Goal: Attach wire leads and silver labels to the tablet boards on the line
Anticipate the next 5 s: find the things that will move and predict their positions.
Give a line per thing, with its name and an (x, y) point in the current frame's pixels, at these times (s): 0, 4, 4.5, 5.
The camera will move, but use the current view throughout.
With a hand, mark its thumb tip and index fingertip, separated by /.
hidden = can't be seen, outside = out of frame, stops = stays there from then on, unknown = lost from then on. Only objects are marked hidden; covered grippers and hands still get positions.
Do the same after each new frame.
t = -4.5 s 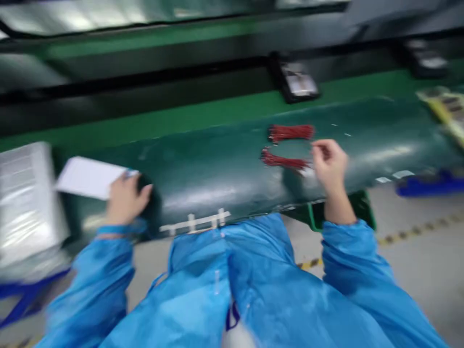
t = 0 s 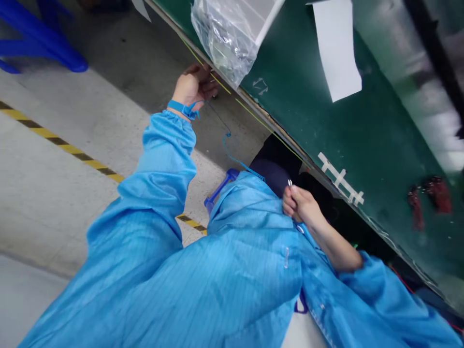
open tablet on black foam tray: hidden (374, 127) (337, 134) (358, 144)
blue coiled grounding cord: (236, 158) (426, 102) stops
left hand: (215, 68)/(206, 68) (394, 148)/(381, 149) (392, 113)/(382, 102) (349, 177)/(373, 136)
right hand: (289, 178)/(288, 191) (418, 153)/(401, 151) (379, 125)/(377, 118) (426, 170)/(422, 161)

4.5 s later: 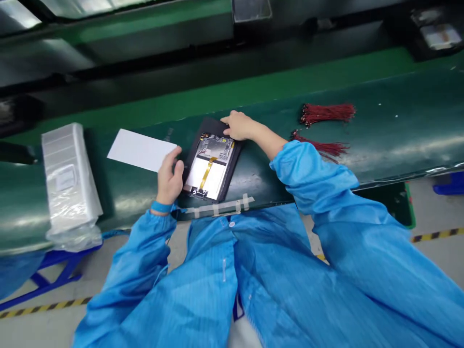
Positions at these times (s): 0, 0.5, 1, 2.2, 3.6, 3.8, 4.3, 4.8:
open tablet on black foam tray: (211, 164) (216, 169) (221, 164) stops
thin red and black wire lead: hidden hidden hidden (265, 164) (233, 192) (232, 192) (233, 191) (241, 183)
left hand: (185, 163)/(185, 152) (217, 210)/(202, 173) (222, 203)/(201, 164) (261, 170)/(261, 172) (217, 210)/(221, 203) (220, 210)/(229, 204) (226, 204)/(235, 198) (228, 207)/(236, 201)
right hand: (225, 133)/(224, 125) (272, 137)/(266, 131) (304, 147)/(298, 151) (272, 166)/(266, 167) (237, 194)/(240, 198) (237, 193)/(240, 198) (237, 192)/(238, 194) (246, 175)/(245, 174)

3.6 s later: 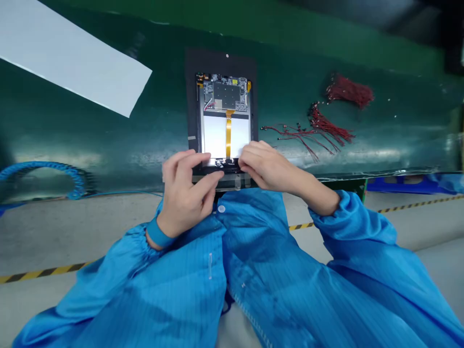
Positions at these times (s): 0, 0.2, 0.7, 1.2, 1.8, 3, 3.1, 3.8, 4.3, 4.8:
white label backing sheet: (72, 56) (72, 56) (72, 56) (72, 56) (69, 52) (2, 152) (23, 161) (67, 182) (94, 232) (121, 177)
thin red and black wire lead: (236, 162) (234, 162) (235, 161) (248, 153) hidden hidden hidden hidden hidden hidden
small silver label: hidden hidden hidden hidden hidden outside outside (35, 141) (68, 170) (98, 162)
left hand: (212, 183)/(221, 174) (216, 183)/(230, 177) (224, 177)/(238, 171) (229, 180)/(240, 175) (127, 101)/(96, 83) unknown
right hand: (242, 165)/(243, 172) (242, 164)/(242, 171) (241, 164)/(240, 167) (258, 143)/(255, 142) (259, 115)/(253, 113) (4, 149)/outside (25, 169)/outside (83, 153)/(38, 118) (87, 194)/(69, 193) (111, 156)/(95, 165)

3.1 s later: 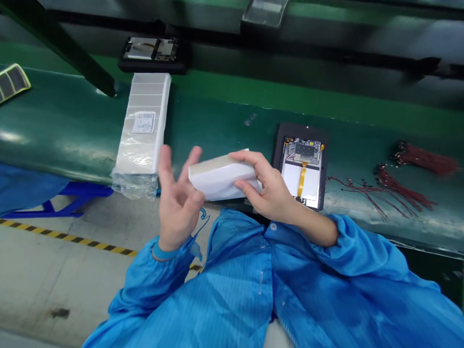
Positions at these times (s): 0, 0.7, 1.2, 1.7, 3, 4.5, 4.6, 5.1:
white label backing sheet: (221, 178) (225, 191) (226, 222) (235, 193) (186, 148) stops
small silver label: (233, 158) (243, 173) (242, 187) (255, 185) (306, 195) (292, 199) stops
left hand: (212, 190)/(174, 147) (234, 188)/(199, 144) (253, 197)/(247, 155) (243, 196)/(239, 202) (283, 193)/(293, 180) (277, 212)/(292, 198) stops
right hand: (236, 184)/(231, 158) (249, 179)/(237, 161) (250, 201)/(241, 198) (261, 184)/(253, 186) (313, 195)/(312, 198) (301, 202)/(303, 205) stops

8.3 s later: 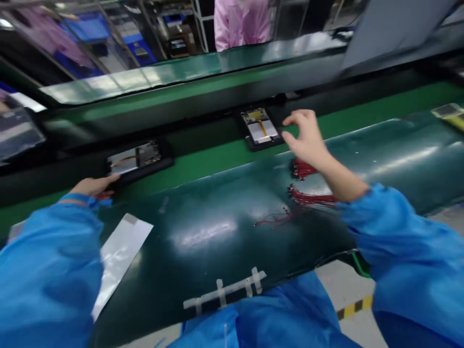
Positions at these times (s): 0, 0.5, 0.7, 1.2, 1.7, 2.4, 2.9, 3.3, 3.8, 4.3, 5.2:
open tablet on black foam tray: hidden hidden (149, 152) (201, 255) (230, 255) (211, 259) stops
thin red and black wire lead: (267, 221) (266, 225) (262, 220) (262, 219) (260, 226) (232, 288) stops
right hand: (282, 135)/(280, 126) (276, 215)/(273, 218) (268, 221)/(264, 220) (271, 217)/(269, 222) (263, 247)/(259, 245) (234, 301)/(238, 301) stops

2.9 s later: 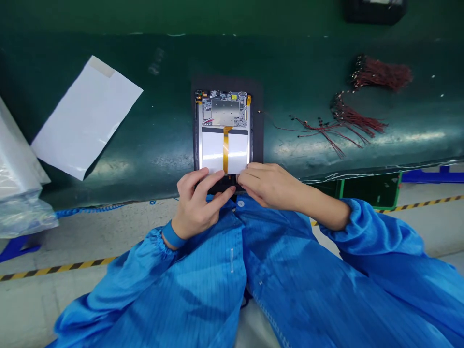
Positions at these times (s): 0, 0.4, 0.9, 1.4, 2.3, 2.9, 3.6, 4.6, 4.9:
white label backing sheet: (87, 117) (87, 117) (87, 117) (87, 117) (87, 117) (87, 117) (87, 117) (96, 92) (106, 164)
left hand: (220, 194)/(238, 189) (226, 192)/(236, 191) (220, 193)/(235, 196) (220, 188)/(234, 189) (214, 194)/(233, 191) (220, 187)/(234, 189) (223, 185)/(235, 191) (107, 103)/(88, 98) (93, 191)/(98, 146)
right hand: (243, 185)/(244, 190) (245, 185)/(244, 187) (244, 185)/(244, 189) (244, 185)/(245, 188) (243, 187)/(244, 189) (244, 189)/(243, 188) (257, 179)/(247, 173) (136, 101)/(136, 75) (38, 119)/(94, 110)

